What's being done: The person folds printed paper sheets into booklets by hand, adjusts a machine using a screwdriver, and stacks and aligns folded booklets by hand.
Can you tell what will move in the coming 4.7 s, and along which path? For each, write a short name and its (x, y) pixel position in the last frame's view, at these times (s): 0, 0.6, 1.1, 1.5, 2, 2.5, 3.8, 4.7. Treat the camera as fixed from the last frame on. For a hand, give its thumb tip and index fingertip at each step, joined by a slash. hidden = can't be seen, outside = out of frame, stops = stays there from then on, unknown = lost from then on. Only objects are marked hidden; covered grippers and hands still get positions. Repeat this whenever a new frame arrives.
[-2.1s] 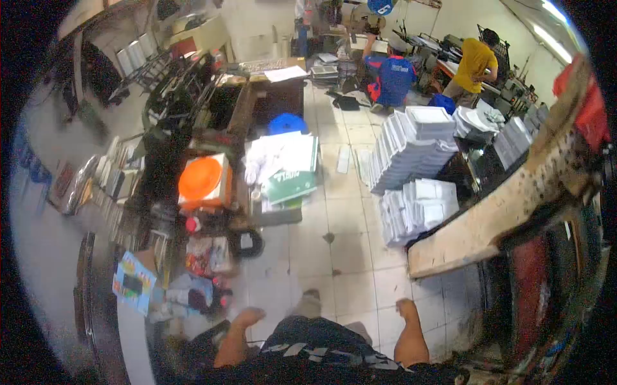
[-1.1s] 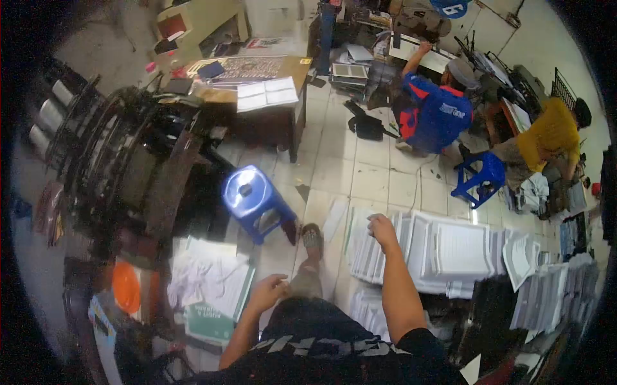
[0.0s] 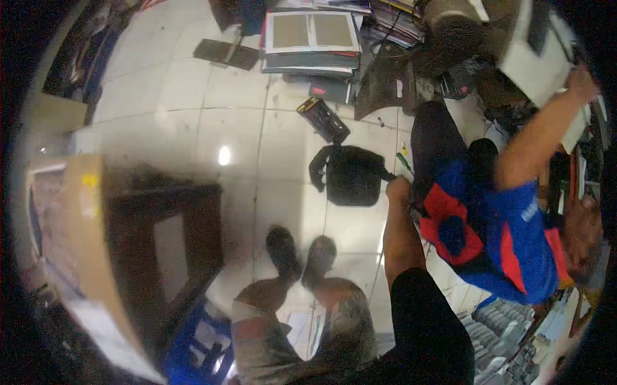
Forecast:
green-handled screwdriver: (405, 163) (401, 149) (385, 140) (309, 321) outside outside outside outside
left hand: (249, 344)/(249, 342) (277, 239)/(276, 239) (253, 345)/(253, 342) outside outside outside outside outside
right hand: (394, 182)/(396, 181) (397, 157)/(400, 152) (379, 141)/(388, 131) (326, 209)/(333, 199) outside outside outside outside

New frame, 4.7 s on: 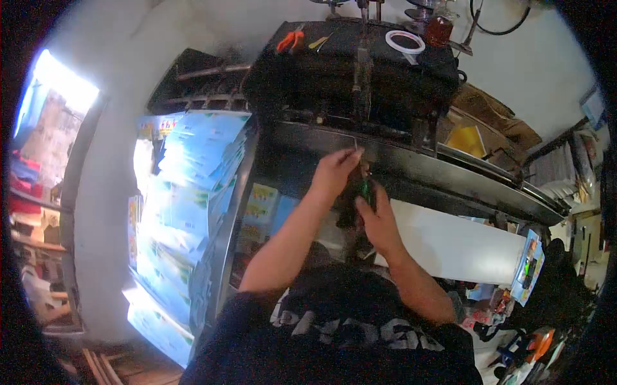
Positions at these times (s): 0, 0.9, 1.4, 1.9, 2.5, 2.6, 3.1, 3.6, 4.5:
green-handled screwdriver: (366, 186) (351, 114) (346, 107) (342, 107) (343, 103) (346, 105) (359, 120) (353, 116) (358, 113)
left hand: (359, 155)/(363, 156) (358, 86)/(360, 95) (354, 80)/(363, 91) (353, 79)/(364, 86) (350, 78)/(363, 89) (354, 80)/(367, 92) (351, 83)/(370, 92) (347, 94)/(347, 95) (351, 90)/(349, 89)
right hand: (360, 198)/(368, 182) (344, 117)/(357, 106) (354, 101)/(337, 110) (348, 97)/(336, 110) (356, 97)/(341, 105) (357, 95)/(341, 104) (354, 109)/(357, 122) (354, 126)/(360, 107) (359, 121)/(364, 110)

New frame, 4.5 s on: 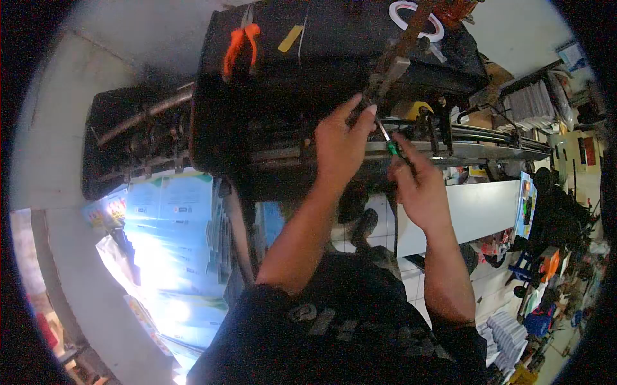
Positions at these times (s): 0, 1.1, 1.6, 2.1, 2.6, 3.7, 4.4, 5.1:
green-handled screwdriver: (390, 145) (390, 146) (390, 145) (390, 145) (391, 145) (391, 146) (392, 146) (400, 157)
left hand: (373, 110)/(358, 100) (372, 110)/(357, 99) (372, 111)/(357, 100) (372, 111)/(358, 100) (372, 111)/(358, 100) (374, 112)/(359, 100) (374, 112)/(360, 101) (387, 115)/(380, 104)

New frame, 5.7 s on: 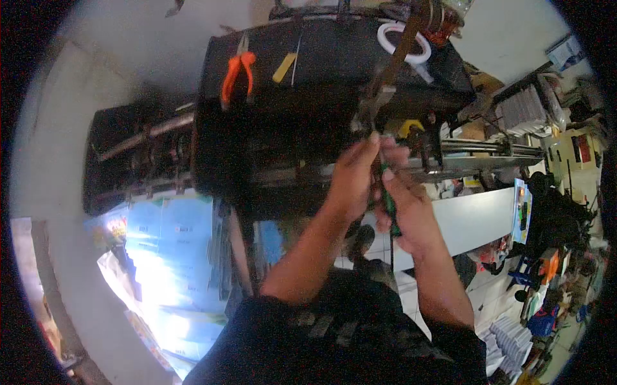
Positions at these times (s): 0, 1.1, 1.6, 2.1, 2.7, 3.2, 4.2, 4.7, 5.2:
green-handled screwdriver: (387, 188) (392, 198) (396, 44) hidden hidden hidden hidden hidden hidden
stack of blue folded booklets: (172, 241) (172, 241) (172, 241) (172, 241) (172, 241) (172, 241) (162, 288) (175, 262) (167, 293)
left hand: (370, 135)/(387, 143) (370, 151)/(385, 167) (353, 267)/(355, 241) (317, 355)/(304, 336) outside outside/(190, 373) (187, 331)/(183, 330) (161, 350)/(174, 354) (137, 260)/(147, 265)
right hand: (388, 173)/(382, 173) (387, 192)/(375, 203) (418, 56)/(408, 32) (423, 44)/(431, 24) (225, 359)/(198, 346) (209, 339)/(188, 330) (160, 250)/(151, 230) (166, 229)/(158, 199) (138, 213)/(155, 207)

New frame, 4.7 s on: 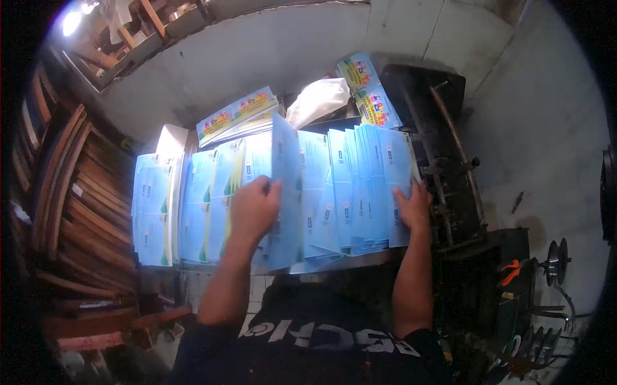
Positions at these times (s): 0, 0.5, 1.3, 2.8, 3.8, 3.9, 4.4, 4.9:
stack of blue folded booklets: (357, 191) (337, 191) (336, 193) (244, 199) (321, 249) (322, 250) (320, 252) (334, 263)
single blue booklet: hidden hidden hidden hidden (337, 266) (337, 262) (321, 261) (327, 231)
left hand: (281, 182)/(271, 193) (381, 169)/(365, 169) (292, 198)/(261, 183) (187, 180)/(221, 175) (325, 229)/(328, 218) (329, 239)/(332, 225) (216, 218)/(254, 231) (265, 237)/(278, 231)
right hand: (394, 191)/(414, 179) (419, 174)/(410, 178) (392, 189)/(400, 178) (268, 196)/(274, 188) (410, 246)/(408, 239) (410, 214)/(405, 207) (412, 208)/(381, 218) (415, 208)/(416, 183)

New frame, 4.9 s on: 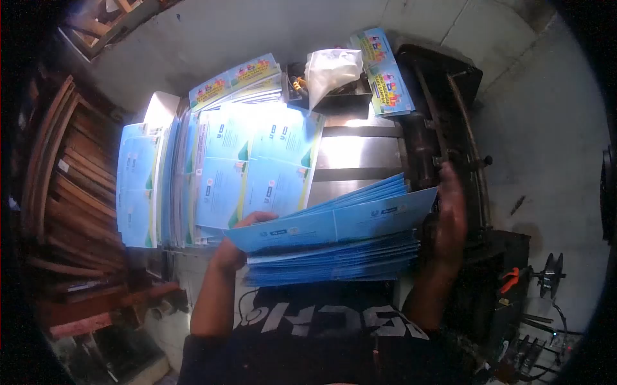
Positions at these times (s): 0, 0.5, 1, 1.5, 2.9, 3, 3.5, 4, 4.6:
stack of blue folded booklets: (333, 252) (336, 244) (334, 249) (334, 229) (330, 230) (334, 234) (329, 223) stops
single blue booklet: (333, 221) (304, 82) hidden hidden hidden hidden hidden hidden hidden
left hand: (260, 223)/(274, 215) (260, 253)/(279, 233) (254, 225)/(286, 225) (252, 202)/(290, 212) (227, 229)/(251, 213) (237, 237)/(255, 216) (270, 224)/(266, 208) (293, 253)/(255, 201) (293, 251)/(255, 202)
right hand: (435, 206)/(435, 176) (412, 159)/(405, 150) (386, 210)/(392, 195) (311, 268)/(321, 218) (430, 201)/(399, 186) (430, 204)/(404, 185) (363, 244)/(373, 210) (368, 252)/(369, 243) (363, 248)/(366, 243)

